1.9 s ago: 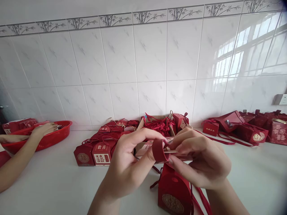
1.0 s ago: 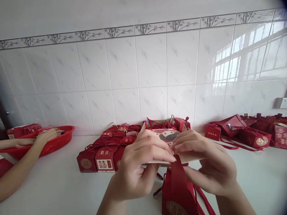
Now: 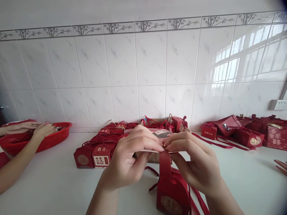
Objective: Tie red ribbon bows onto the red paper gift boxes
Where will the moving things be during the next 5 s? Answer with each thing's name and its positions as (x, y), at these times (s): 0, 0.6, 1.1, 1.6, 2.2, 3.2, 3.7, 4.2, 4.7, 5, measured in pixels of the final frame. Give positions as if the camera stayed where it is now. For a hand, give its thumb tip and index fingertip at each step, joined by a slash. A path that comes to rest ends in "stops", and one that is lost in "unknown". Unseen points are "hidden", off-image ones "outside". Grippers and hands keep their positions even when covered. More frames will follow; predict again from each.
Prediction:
cartoon couple gift box with red strap: (158, 142) (157, 151) (161, 149) (161, 147) (160, 149) (219, 125) (208, 132) (198, 140) stops
red gift box with gold emblem and cord handles: (174, 193) (174, 193) (174, 193) (174, 193) (174, 193) (174, 193) (174, 193) (174, 193) (174, 193) (164, 187)
left hand: (152, 149)/(165, 155) (161, 153)/(166, 141) (159, 140)/(161, 130) (159, 140)/(157, 129) (159, 139)/(152, 125) (143, 141)/(127, 112) unknown
right hand: (176, 148)/(169, 154) (176, 144)/(170, 149) (170, 139)/(168, 143) (166, 139)/(166, 141) (162, 139)/(162, 130) (228, 115)/(229, 115) unknown

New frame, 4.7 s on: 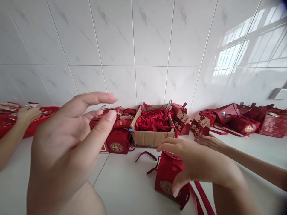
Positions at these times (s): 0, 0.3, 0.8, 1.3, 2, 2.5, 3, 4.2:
red gift box with gold emblem and cord handles: (170, 178) (172, 183) (176, 180) (180, 183) (164, 170) stops
red satin ribbon: (200, 194) (200, 194) (200, 194) outside (206, 176) (196, 169) (195, 171) (183, 164)
left hand: (118, 112)/(117, 100) (134, 132)/(134, 132) (159, 165)/(160, 164) (170, 169)/(175, 170) (171, 164)/(162, 159) (169, 162)/(160, 158) (170, 161)/(163, 158) (170, 144)/(167, 148)
right hand: (176, 195)/(160, 158) (173, 185)/(163, 167) (186, 162)/(182, 165) (209, 195)/(204, 200) (217, 148)/(213, 150) (187, 146)/(195, 157) (183, 149)/(191, 161) (173, 166)/(173, 142)

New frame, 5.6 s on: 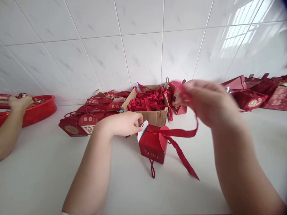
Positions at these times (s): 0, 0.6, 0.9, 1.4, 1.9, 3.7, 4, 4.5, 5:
red satin ribbon: (176, 134) (168, 143) (167, 143) (167, 143) (168, 145) (152, 134) (157, 127) (161, 125) (168, 135)
left hand: (141, 130)/(141, 129) (137, 130)/(136, 132) (136, 131)/(135, 132) (137, 131)/(136, 132) (137, 128)/(137, 130) (119, 86)/(119, 92) (100, 79)/(100, 82) (119, 92)/(119, 90) (137, 133)/(137, 129)
right hand: (185, 87)/(186, 98) (146, 126)/(154, 129) (145, 124)/(154, 128) (144, 128)/(154, 130) (146, 128)/(152, 132) unknown

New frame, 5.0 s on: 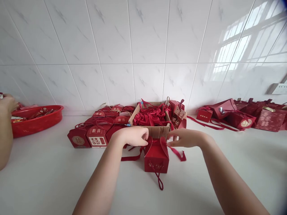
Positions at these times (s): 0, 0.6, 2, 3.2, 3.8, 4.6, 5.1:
red satin ribbon: (173, 149) (173, 152) (183, 153) (167, 135) (166, 131) (165, 120) (157, 115)
left hand: (146, 145)/(145, 142) (143, 142)/(146, 138) (146, 144)/(144, 149) (156, 128)/(152, 124) (142, 111)/(143, 105) (137, 98)/(146, 97) (141, 97)/(147, 93)
right hand: (168, 144)/(169, 143) (167, 147)/(170, 144) (164, 146)/(168, 145) (172, 129)/(168, 124) (173, 122)/(167, 115) (167, 104)/(168, 109) (157, 106)/(155, 107)

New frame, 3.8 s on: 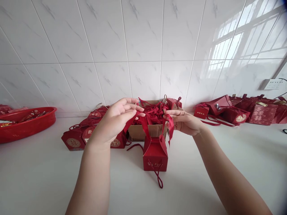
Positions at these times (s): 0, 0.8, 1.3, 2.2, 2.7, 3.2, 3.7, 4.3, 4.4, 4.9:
red satin ribbon: (164, 128) (163, 118) (154, 113) (163, 113) (165, 112) (168, 115) (167, 112) stops
left hand: (139, 109)/(140, 103) (133, 95)/(142, 94) (137, 95)/(144, 90) (144, 99)/(144, 103) (141, 96)/(140, 99) (143, 92)/(141, 100) (144, 92)/(142, 100) (144, 91)/(142, 95) (143, 91)/(141, 95) (136, 90)/(135, 95)
right hand: (171, 119)/(165, 112) (164, 101)/(165, 107) (154, 103)/(152, 104) (165, 100)/(164, 100) (167, 99)/(166, 100) (171, 96)/(170, 96) (172, 95)/(172, 97) (172, 92)/(171, 93) (172, 93)/(172, 93) (176, 92)/(175, 91)

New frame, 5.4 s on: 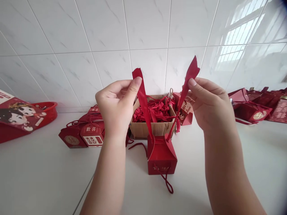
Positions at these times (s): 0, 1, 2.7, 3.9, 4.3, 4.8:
red gift box with gold emblem and cord handles: (161, 156) (161, 160) stops
red satin ribbon: (179, 107) (165, 105) (158, 120) (165, 147) stops
left hand: (143, 79)/(141, 85) (177, 95)/(160, 90) (165, 125)/(164, 130) (147, 147)/(145, 146) (151, 150)/(146, 152) (150, 146)/(135, 154)
right hand: (190, 82)/(189, 82) (171, 97)/(164, 97) (166, 120)/(160, 121) (174, 138)/(173, 146) (170, 149)/(180, 158) (175, 150)/(187, 151)

